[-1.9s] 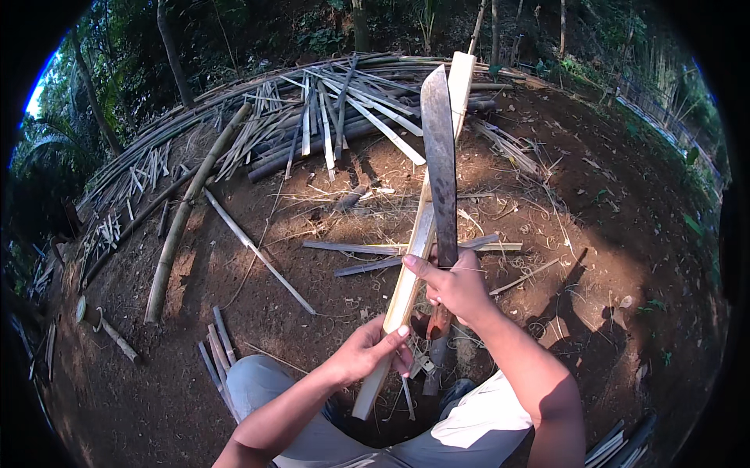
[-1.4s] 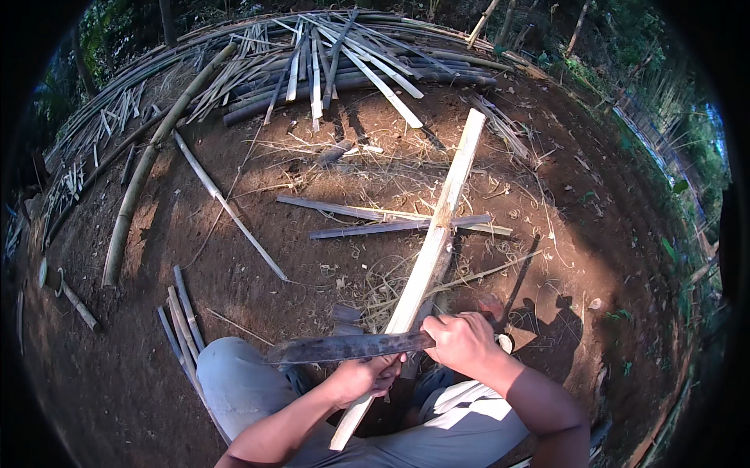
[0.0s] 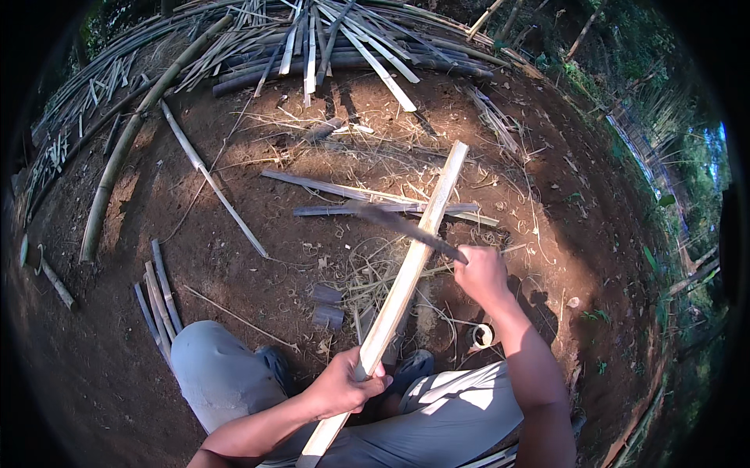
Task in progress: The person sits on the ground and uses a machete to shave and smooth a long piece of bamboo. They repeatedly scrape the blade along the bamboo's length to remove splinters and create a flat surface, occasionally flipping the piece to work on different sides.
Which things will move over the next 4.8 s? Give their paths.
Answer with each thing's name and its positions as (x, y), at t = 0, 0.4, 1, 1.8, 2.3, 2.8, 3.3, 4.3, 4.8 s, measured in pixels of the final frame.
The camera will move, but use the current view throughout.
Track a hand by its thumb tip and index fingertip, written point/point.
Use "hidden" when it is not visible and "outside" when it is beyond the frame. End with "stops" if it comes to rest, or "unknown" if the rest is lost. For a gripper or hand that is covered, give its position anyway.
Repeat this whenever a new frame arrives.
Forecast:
machete with a curved wooden handle: (424, 238) (469, 208) (435, 223) (404, 249) (376, 282) (434, 201) (467, 195) (505, 192) (402, 249)
split bamboo slat with pale inside and brown back: (396, 302) (400, 300) (395, 286) (398, 271) (391, 278) (396, 304) (414, 308) (401, 283) (394, 278)
left hand: (393, 383)/(380, 378) (387, 388)/(375, 381) (371, 393)/(362, 382) (383, 332)/(372, 358) (382, 348)/(366, 371) (397, 396)/(367, 391) (388, 414)/(367, 399) (385, 391)/(365, 380) (367, 324)/(369, 351)
right hand: (460, 260)/(463, 265) (476, 250)/(479, 252) (470, 246)/(470, 245) (452, 272)/(457, 270) (434, 267)/(435, 264) (462, 242)/(463, 243) (487, 231)/(488, 231) (497, 239)/(506, 249) (448, 271)/(452, 265)

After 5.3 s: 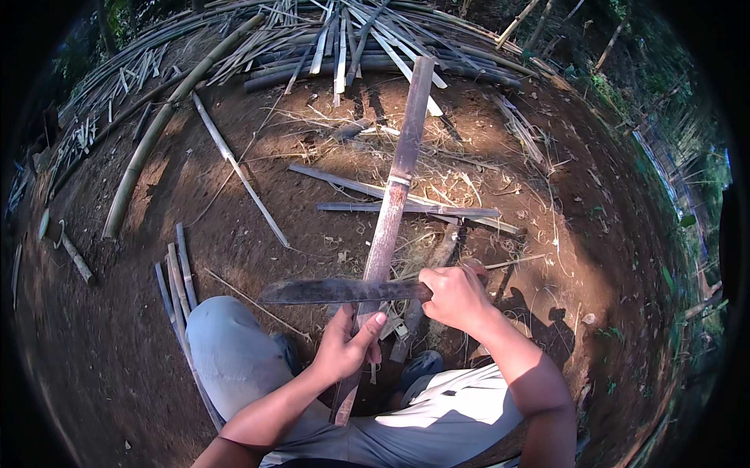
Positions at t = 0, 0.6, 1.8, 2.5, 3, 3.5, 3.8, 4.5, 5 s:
machete with a curved wooden handle: (375, 290) (405, 238) (382, 308) (408, 288) (422, 244) (427, 237) (418, 214) (421, 174) (426, 179)
split bamboo slat with pale inside and brown back: (383, 243) (392, 265) (413, 244) (417, 257) (408, 253) (407, 276) (387, 291) (400, 224) (408, 227)
left hand: (379, 316)/(376, 317) (383, 337)/(373, 328) (383, 349)/(383, 335) (386, 344)/(370, 339) (378, 337)/(363, 329) (387, 344)/(377, 340) (378, 359)/(369, 346) (275, 333)/(281, 334) (271, 339)/(272, 336)
right hand: (430, 296)/(430, 287) (446, 263)/(454, 261) (446, 288)/(446, 292) (462, 264)/(463, 264) (471, 265)/(473, 264) (442, 268)/(455, 276) (398, 253)/(410, 261) (400, 212)/(416, 215) (407, 217)/(421, 216)

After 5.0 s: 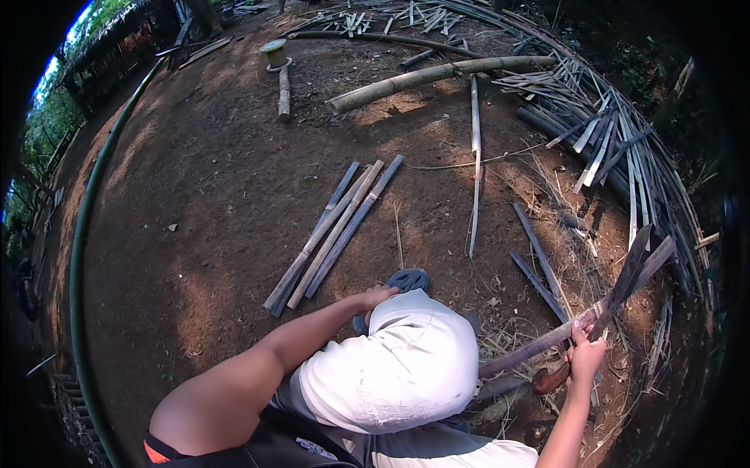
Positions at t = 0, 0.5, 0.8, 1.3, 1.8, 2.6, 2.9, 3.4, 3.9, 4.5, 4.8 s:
machete with a curved wooden handle: (609, 309) (626, 304) (644, 317) (636, 332) (553, 320) (609, 316) (625, 317) (655, 331) (508, 312) (564, 282) (498, 301)
split bamboo slat with pale inside and brown back: (571, 329) (580, 319) (600, 318) (572, 330) (539, 204) (568, 206) (570, 206) (567, 286) (563, 303) (558, 312) (551, 300)
left hand: (398, 299)/(396, 297) (397, 185)/(397, 198) (535, 309)/(523, 285) (542, 346)/(511, 363) (538, 248)/(534, 276) (534, 217)/(536, 196) (539, 135)/(592, 125) (545, 280)/(524, 301) (537, 313)/(520, 336) (527, 323)/(511, 349) (525, 322)/(508, 338)
right hand: (577, 322)/(583, 330) (593, 308)/(594, 318) (614, 312)/(608, 331) (618, 325)/(607, 341) (518, 324)/(528, 336) (551, 327)/(570, 337) (571, 351)/(592, 357) (625, 347)/(623, 355) (533, 353)/(539, 352) (570, 335)/(567, 342) (537, 343)/(541, 346)

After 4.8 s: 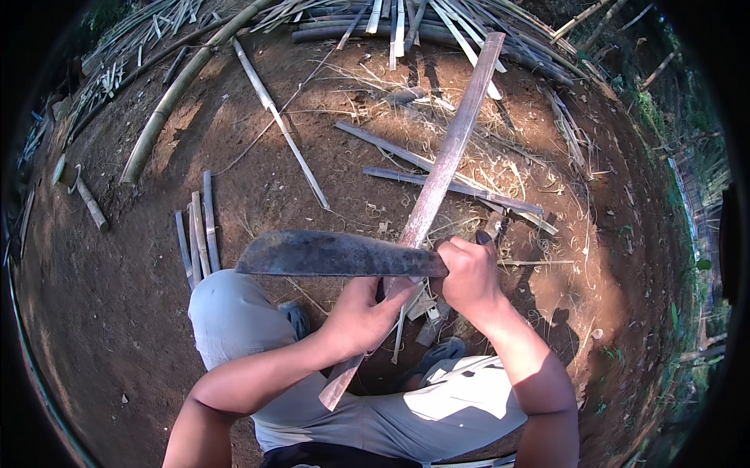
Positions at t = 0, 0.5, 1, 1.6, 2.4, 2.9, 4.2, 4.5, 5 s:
machete with a curved wooden handle: (369, 257) (473, 162) (574, 194) (553, 192) (376, 264) (536, 169) (582, 229) (556, 188) (397, 261)
split bamboo slat with pale inside and brown back: (421, 222) (435, 240) (453, 295) (473, 246) (419, 221) (445, 276) (436, 235) (449, 243) (426, 235)
left hand: (407, 272)/(405, 292) (409, 321)/(411, 302) (408, 360)/(404, 347) (436, 316)/(436, 317) (404, 276)/(397, 294) (415, 327)/(402, 332) (393, 314)/(389, 334) (421, 286)/(434, 299) (419, 275)/(419, 290)
right hand: (443, 263)/(448, 265) (515, 217)/(515, 223) (565, 219)/(563, 224) (532, 216)/(534, 223) (437, 262)/(437, 260) (537, 213)/(536, 213) (555, 246)/(556, 254) (537, 234)/(544, 247) (457, 272)/(457, 266)

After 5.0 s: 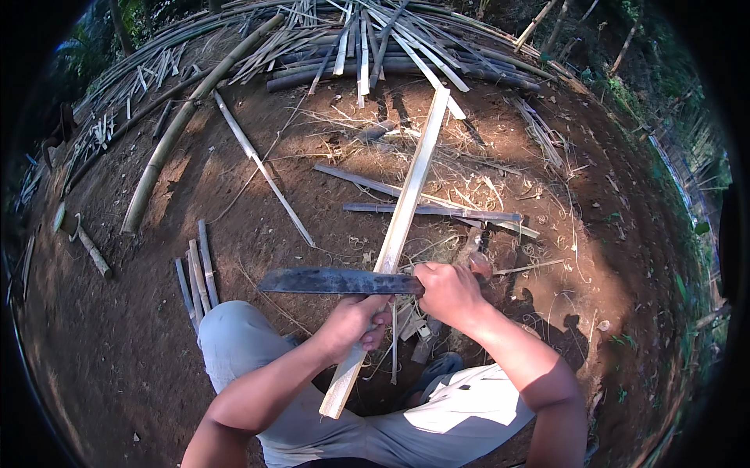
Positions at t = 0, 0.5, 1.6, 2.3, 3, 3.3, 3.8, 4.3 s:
machete with a curved wooden handle: (373, 282) (457, 199) (488, 181) (458, 207) (516, 177) (501, 186) (492, 192) (505, 178)
split bamboo slat with pale inside and brown back: (390, 254) (398, 279) (404, 261) (398, 267) (425, 298) (419, 288) (406, 283) (409, 284)
left hand: (388, 289)/(392, 303) (392, 316)/(385, 328) (389, 315)/(386, 320) (386, 325)/(381, 326) (397, 356)/(394, 347) (394, 352)/(392, 345) (388, 345)/(383, 342) (391, 346)/(387, 343)
right hand: (429, 284)/(428, 279) (487, 226)/(485, 227) (499, 226)/(501, 229) (485, 235)/(488, 237) (512, 222)/(513, 227) (508, 226)/(509, 229) (505, 232)/(505, 231) (521, 222)/(522, 224)

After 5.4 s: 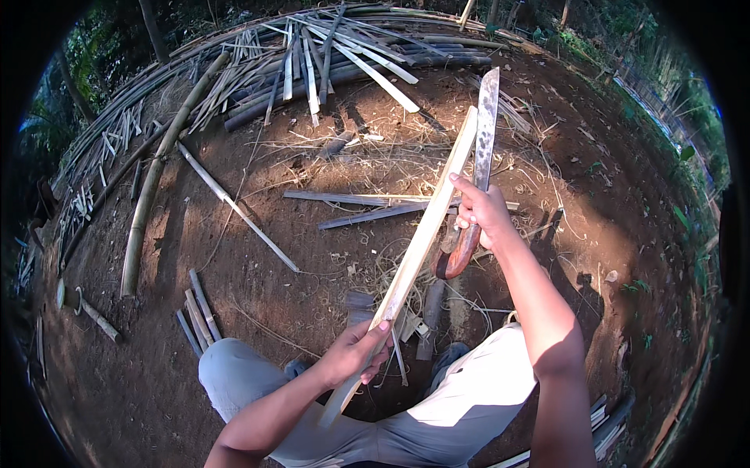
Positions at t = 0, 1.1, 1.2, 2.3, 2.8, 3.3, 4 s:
machete with a curved wooden handle: (480, 173) (344, 282) (360, 277) (367, 307) (390, 253) (437, 196) (432, 217)
split bamboo slat with pale inside and brown back: (409, 269) (366, 246) (364, 251) (372, 303) (375, 309) (391, 319) (382, 314)
left hand: (387, 322)/(390, 344) (377, 301)/(365, 287) (370, 304)/(366, 290) (374, 346)/(384, 320) (373, 326)/(380, 343) (388, 354)/(384, 362) (383, 364)/(377, 366)
right hand: (456, 176)/(468, 192) (382, 300)/(393, 283) (397, 299)/(403, 287) (375, 323)/(399, 300) (392, 276)/(428, 270) (437, 225)/(460, 242) (438, 237)/(464, 242)

